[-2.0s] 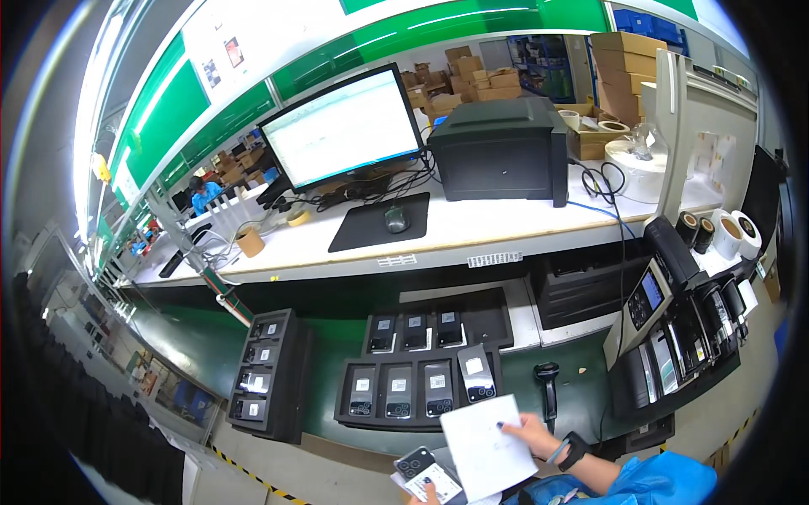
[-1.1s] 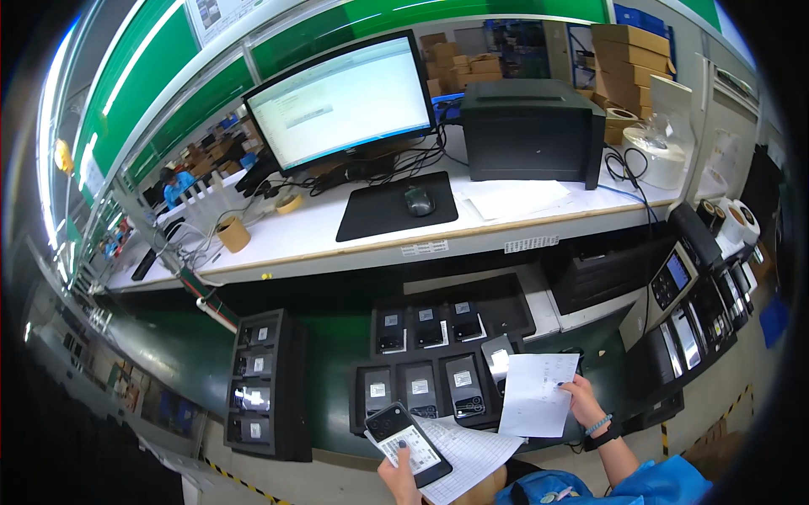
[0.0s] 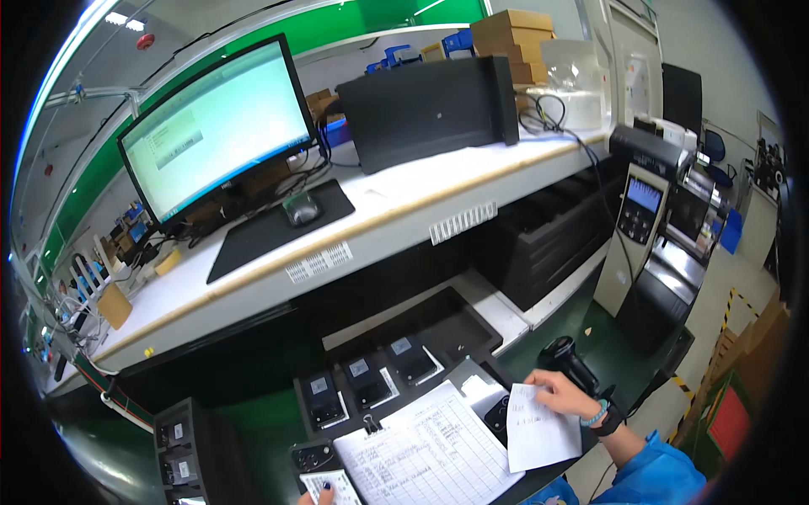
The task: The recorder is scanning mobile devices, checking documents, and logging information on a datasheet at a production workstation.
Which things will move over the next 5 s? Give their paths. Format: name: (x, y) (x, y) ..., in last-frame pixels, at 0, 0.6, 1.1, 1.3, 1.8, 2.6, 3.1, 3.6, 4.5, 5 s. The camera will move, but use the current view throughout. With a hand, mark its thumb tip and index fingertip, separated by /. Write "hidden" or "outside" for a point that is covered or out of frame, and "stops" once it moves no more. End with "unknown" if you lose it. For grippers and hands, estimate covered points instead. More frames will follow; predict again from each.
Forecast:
white handwritten note sheet: (542, 429) (525, 419) (559, 399) (540, 410) (528, 412) (542, 402) (545, 406) (517, 411) (521, 417) (524, 416)
datasheet with binder clip: (427, 454) (425, 467) (352, 485) (346, 485) (335, 497) (368, 503) outside stops
dark smartphone: (324, 475) (349, 481) (265, 502) (265, 502) (298, 504) (274, 501) (341, 496) (367, 490) (364, 498) (372, 491)
white barcode label: (330, 490) (353, 488) outside outside outside outside outside (370, 496) outside (380, 500)
left hand: (328, 488)/(332, 490) (350, 481)/(343, 486) outside outside (296, 504)/(301, 501) outside (340, 503)/(345, 498) (360, 493)/(364, 486) (366, 502)/(369, 500) (373, 496)/(373, 489)
right hand: (537, 394)/(528, 390) (511, 385)/(504, 382) (545, 365)/(543, 367) (525, 373)/(525, 374) (509, 387)/(510, 377) (519, 383)/(509, 389) (525, 385)/(514, 390) (495, 384)/(496, 383) (498, 391)/(502, 389) (498, 391)/(503, 386)

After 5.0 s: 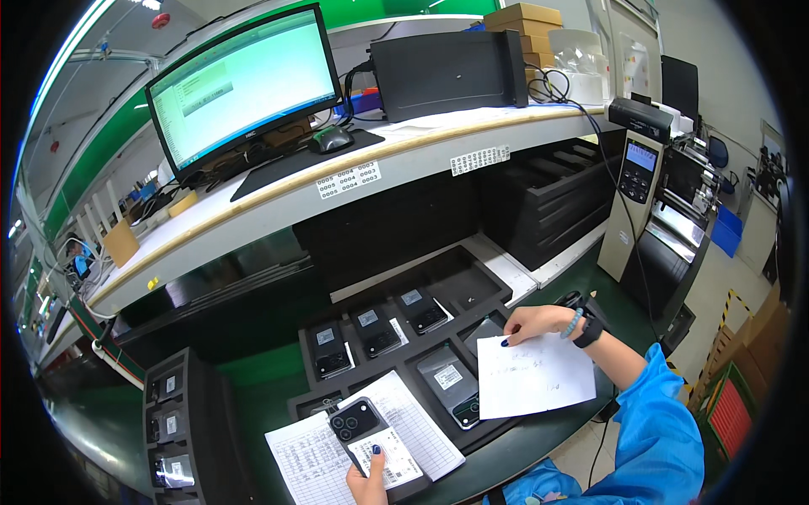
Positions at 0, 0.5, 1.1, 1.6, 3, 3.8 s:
white handwritten note sheet: (535, 374) (518, 401) (511, 450) (537, 441) (504, 390) (510, 386)
dark smartphone: (377, 448) (407, 436) (429, 437) (448, 443) (393, 449) (486, 456)
white barcode label: (386, 460) (429, 447) (474, 428) (500, 428) (447, 376) (478, 377)
left hand: (378, 454)/(377, 447) (424, 443)/(415, 435) (431, 440)/(430, 433) (436, 451)/(447, 440) (390, 461)/(393, 450) (484, 491)/(475, 458)
right hand: (508, 345)/(512, 343) (499, 370)/(490, 370) (509, 418)/(498, 417) (537, 414)/(526, 413) (467, 376)/(445, 370) (502, 370)/(484, 358)

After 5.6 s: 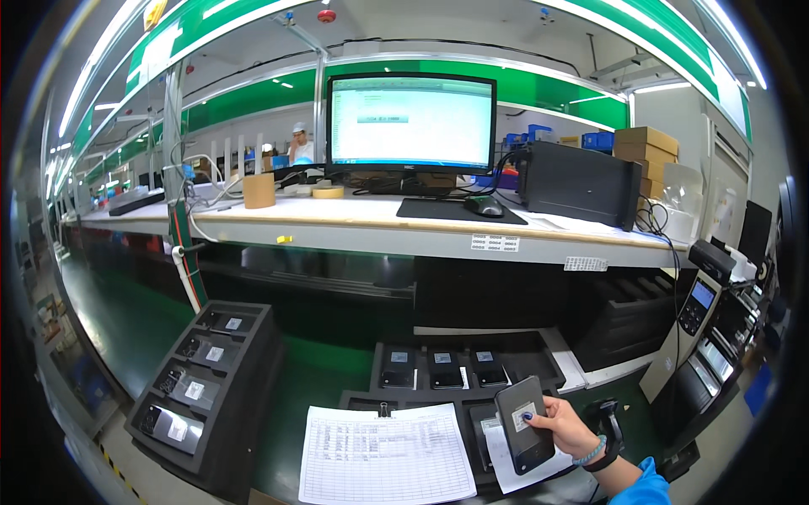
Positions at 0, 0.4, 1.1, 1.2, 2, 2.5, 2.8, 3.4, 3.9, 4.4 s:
white handwritten note sheet: (525, 465) (525, 465) (525, 465) (525, 465) (525, 465) (533, 452) (532, 452) (517, 461) (481, 487) (522, 449)
datasheet with binder clip: (386, 454) (386, 454) (388, 461) (385, 465) (389, 446) (366, 439) (356, 438) (364, 430) (399, 420) (401, 420)
dark smartphone: (525, 424) (555, 387) (544, 349) (541, 354) (528, 365) stops
black foam tray with four phones: (461, 436) (461, 436) (461, 436) (461, 436) (461, 436) (461, 436) (461, 436) (451, 423) (411, 424) (398, 437)
right hand: (528, 418)/(522, 406) (554, 380)/(550, 374) (545, 339)/(546, 336) (542, 345)/(543, 339) (527, 364)/(537, 358) (571, 420)/(582, 410) (559, 432)/(562, 430) (546, 444)/(552, 441) (488, 470)/(495, 461) (553, 438)/(549, 447)

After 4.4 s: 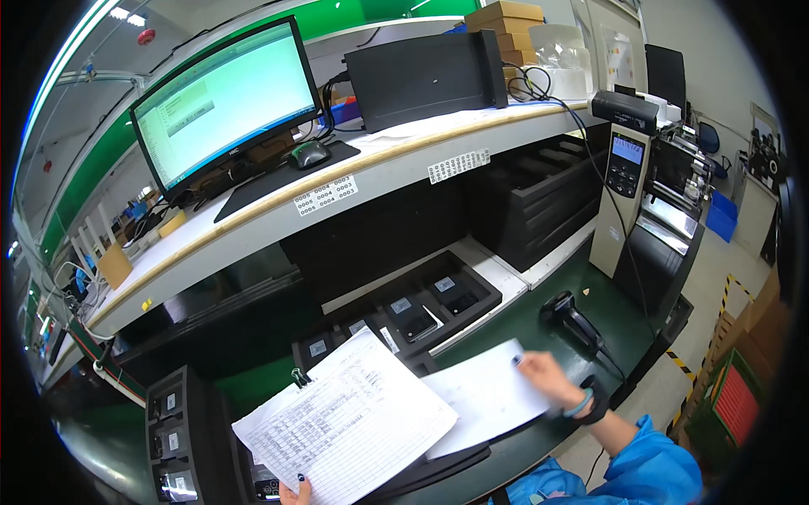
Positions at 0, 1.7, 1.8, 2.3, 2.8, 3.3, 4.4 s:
white handwritten note sheet: (484, 396) (511, 346) stops
datasheet with binder clip: (344, 423) (568, 390) (557, 393) (566, 376) stops
yellow pen: hidden hidden hidden hidden hidden (613, 403) (570, 400)
left hand: (308, 477)/(300, 465) (528, 434)/(520, 417) (524, 434)/(514, 417) (553, 420)/(545, 400) (551, 417)/(542, 397) (542, 456)/(539, 435) (553, 439)/(544, 428)
right hand: (516, 365)/(517, 375) (583, 308)/(581, 285) (549, 362)/(534, 346) (552, 413)/(537, 395) (547, 421)/(536, 401) (626, 393)/(596, 418) (529, 398)/(535, 401)

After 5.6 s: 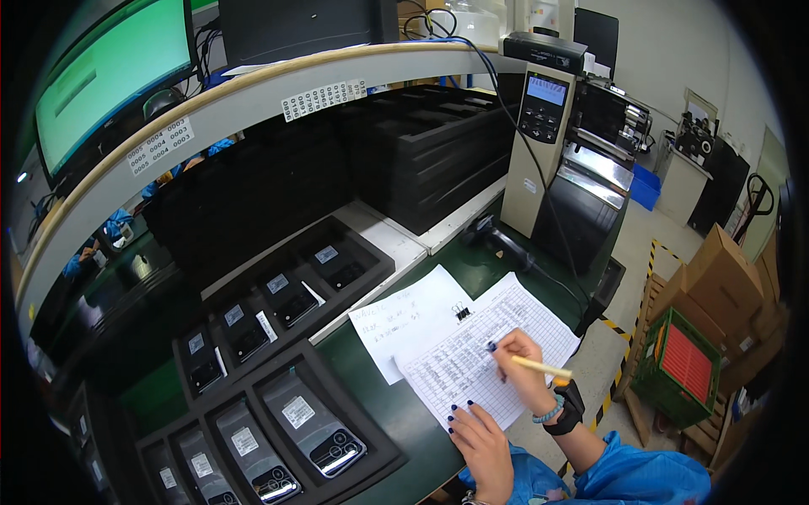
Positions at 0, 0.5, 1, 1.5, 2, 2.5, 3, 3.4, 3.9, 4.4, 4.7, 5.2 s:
yellow pen: (536, 366) (499, 379) (492, 391) (492, 390) (502, 386) (511, 371) (502, 380) stops
right hand: (497, 349)/(502, 353) (451, 387)/(466, 392) (449, 397)/(464, 401) (451, 396)/(466, 399) (451, 383)/(466, 389) (462, 378)/(476, 382) (459, 387)/(472, 389) stops

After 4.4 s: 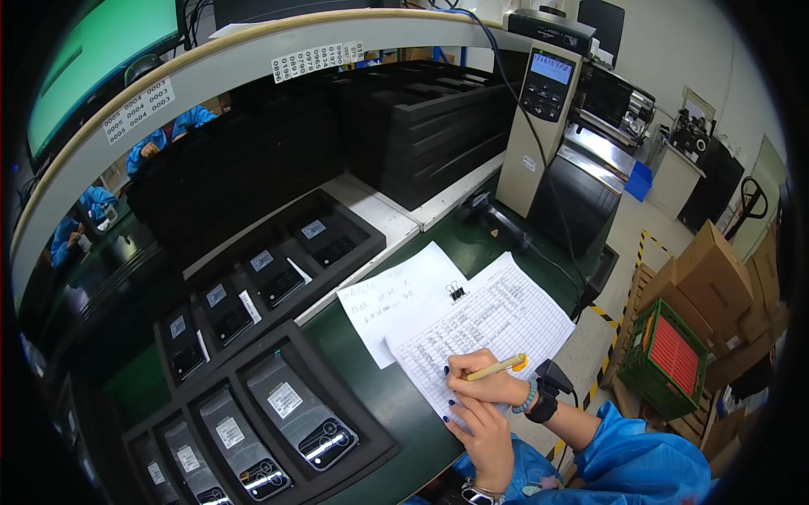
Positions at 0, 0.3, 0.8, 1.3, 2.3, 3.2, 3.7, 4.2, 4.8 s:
yellow pen: (493, 369) (492, 369) (491, 369) (491, 368) (492, 369) (490, 368) (515, 340) (503, 352) (504, 354)
right hand: (448, 377)/(462, 379) (448, 377)/(462, 379) (449, 377)/(461, 379) (449, 375)/(463, 379) (451, 375)/(462, 377) (451, 374)/(462, 378) (466, 352)/(478, 357) (460, 366)/(472, 368) (459, 366)/(470, 368)

